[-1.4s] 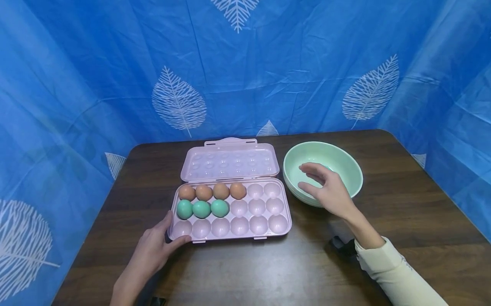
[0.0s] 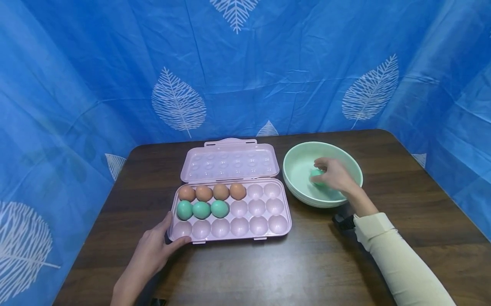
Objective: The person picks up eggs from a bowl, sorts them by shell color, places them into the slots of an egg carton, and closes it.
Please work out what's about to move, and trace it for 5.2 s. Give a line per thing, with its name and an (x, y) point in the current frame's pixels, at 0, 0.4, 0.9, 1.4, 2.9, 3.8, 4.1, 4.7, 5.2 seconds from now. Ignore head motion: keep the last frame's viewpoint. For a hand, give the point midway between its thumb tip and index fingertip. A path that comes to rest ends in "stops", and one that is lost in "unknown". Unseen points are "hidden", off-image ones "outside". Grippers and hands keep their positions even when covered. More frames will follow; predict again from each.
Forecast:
green egg: (318, 176) (314, 178) (315, 173) (314, 167) (237, 198) (237, 208) stops
right hand: (315, 171) (313, 177) (314, 170) (313, 165) (234, 199) (233, 209) (234, 206) (256, 143) (261, 138)

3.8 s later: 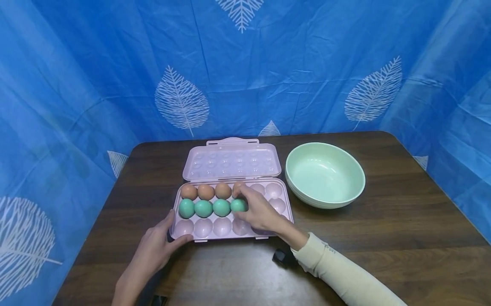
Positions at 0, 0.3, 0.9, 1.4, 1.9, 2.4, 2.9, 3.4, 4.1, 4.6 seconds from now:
pink egg carton lid: (232, 162) (232, 162) (232, 162) (232, 162) (232, 160) (230, 154) (228, 149) (227, 169) (230, 203) (233, 205)
left hand: (185, 223) (185, 223) (184, 221) (185, 221) (185, 220) (184, 220) (183, 221) (181, 223) (180, 221) (213, 231)
right hand: (236, 209) (236, 206) (259, 143) (264, 138) (266, 138) (269, 126) (273, 123) (274, 166) (265, 226) (255, 228)

